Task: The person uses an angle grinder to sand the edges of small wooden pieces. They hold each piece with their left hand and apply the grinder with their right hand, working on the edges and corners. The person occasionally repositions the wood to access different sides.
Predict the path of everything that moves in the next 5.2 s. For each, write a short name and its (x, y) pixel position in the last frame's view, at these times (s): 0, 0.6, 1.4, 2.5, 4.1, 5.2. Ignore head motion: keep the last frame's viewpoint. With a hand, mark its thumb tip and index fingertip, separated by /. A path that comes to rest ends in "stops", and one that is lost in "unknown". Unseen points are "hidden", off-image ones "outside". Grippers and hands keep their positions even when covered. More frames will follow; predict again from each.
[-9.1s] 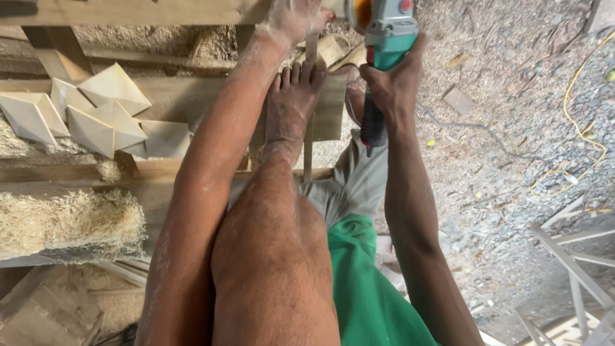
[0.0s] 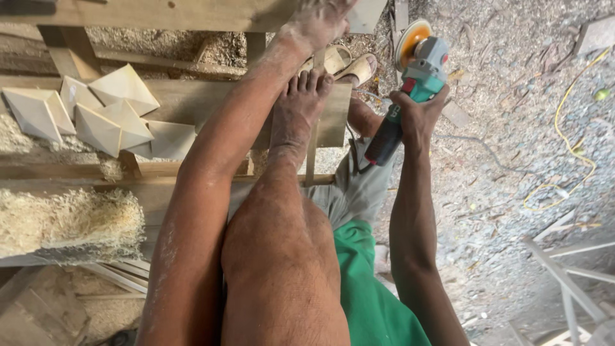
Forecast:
teal angle grinder with orange disc: (413, 91) (411, 96) (412, 101) (436, 98) (407, 77) (453, 119)
faceted pale wooden piece: (364, 14) (357, 8) outside outside hidden outside
left hand: (343, 25)/(354, 2) outside outside (363, 15)/outside (363, 16)/(371, 2) (384, 12)/outside
right hand: (397, 92)/(431, 76) (393, 99)/(424, 87) (391, 107)/(425, 90) (406, 113)/(465, 69) (383, 98)/(430, 53) (421, 126)/(474, 102)

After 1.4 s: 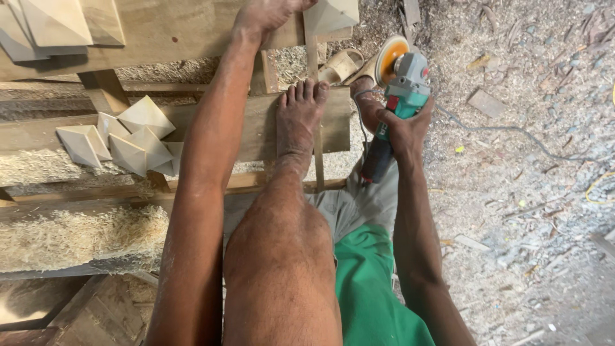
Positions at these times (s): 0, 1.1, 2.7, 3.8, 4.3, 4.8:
teal angle grinder with orange disc: (402, 104) (411, 99) (383, 82) (433, 117) (390, 89) (402, 84)
faceted pale wooden piece: (332, 13) (340, 15) hidden (367, 9) (357, 16) (348, 23)
left hand: (316, 5)/(305, 4) (339, 30)/(341, 11) (340, 31)/(345, 17) (360, 23)/(356, 2) (351, 29)/(346, 16) (352, 31)/(347, 17)
right hand: (380, 112)/(415, 92) (386, 117)/(435, 68) (364, 105)/(401, 57) (402, 128)/(453, 99) (369, 106)/(409, 57) (378, 103)/(417, 55)

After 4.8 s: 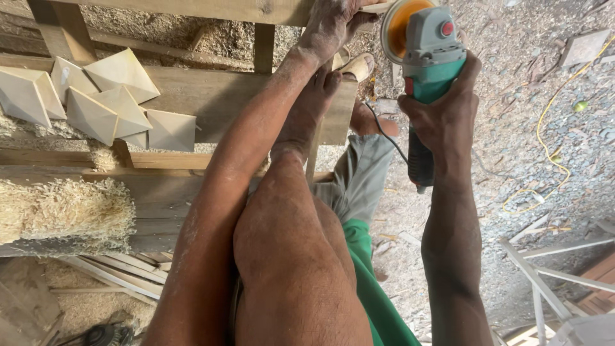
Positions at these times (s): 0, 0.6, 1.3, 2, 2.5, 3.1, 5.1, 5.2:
teal angle grinder with orange disc: (430, 79) (431, 76) (458, 107) (410, 81) (426, 77) (424, 73) (474, 107) (474, 109)
faceted pale wooden piece: (374, 8) (374, 9) (391, 1) (379, 6) (370, 9) (368, 7) (400, 2) outside
left hand: (376, 17)/(375, 1) (375, 20)/outside (386, 9)/outside (367, 15)/(370, 4) (375, 18)/outside (375, 17)/(381, 0) (395, 7)/outside (392, 6)/outside
right hand: (402, 95)/(452, 52) (404, 97)/(454, 54) (427, 117)/(481, 88) (383, 97)/(434, 49) (396, 95)/(448, 53) (393, 93)/(445, 48) (441, 113)/(494, 94) (440, 116)/(492, 98)

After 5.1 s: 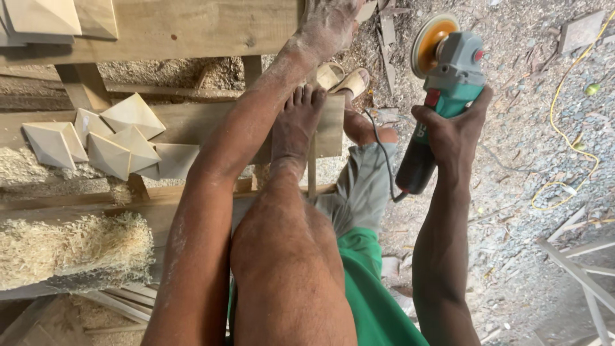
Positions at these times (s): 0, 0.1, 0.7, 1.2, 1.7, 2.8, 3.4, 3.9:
teal angle grinder with orange disc: (448, 98) (447, 100) (390, 85) (369, 78) (393, 76) (369, 79) (439, 101) (419, 106)
faceted pale wooden piece: (366, 12) (370, 2) (333, 23) (333, 23) (333, 23) hidden (359, 22) (351, 14)
left hand: (363, 17)/outside (360, 17)/outside (337, 31)/(341, 16) (334, 31)/(335, 16) (338, 29)/(341, 15) (335, 31)/(334, 14) (354, 17)/(356, 8) (346, 27)/(348, 5)
right hand: (416, 108)/(465, 82) (415, 111)/(463, 86) (367, 105)/(406, 57) (352, 98)/(386, 50) (371, 98)/(409, 53) (352, 97)/(389, 50) (407, 110)/(454, 85) (392, 112)/(437, 84)

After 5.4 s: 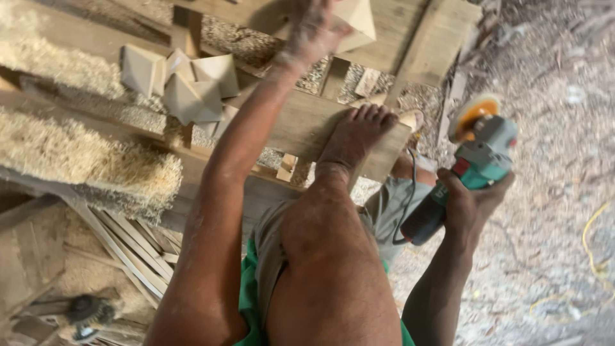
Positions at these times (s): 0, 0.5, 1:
teal angle grinder with orange disc: (475, 171) (476, 189) (463, 187)
right hand: (445, 170)/(491, 160) (458, 183)/(490, 166) (450, 183)/(473, 167)

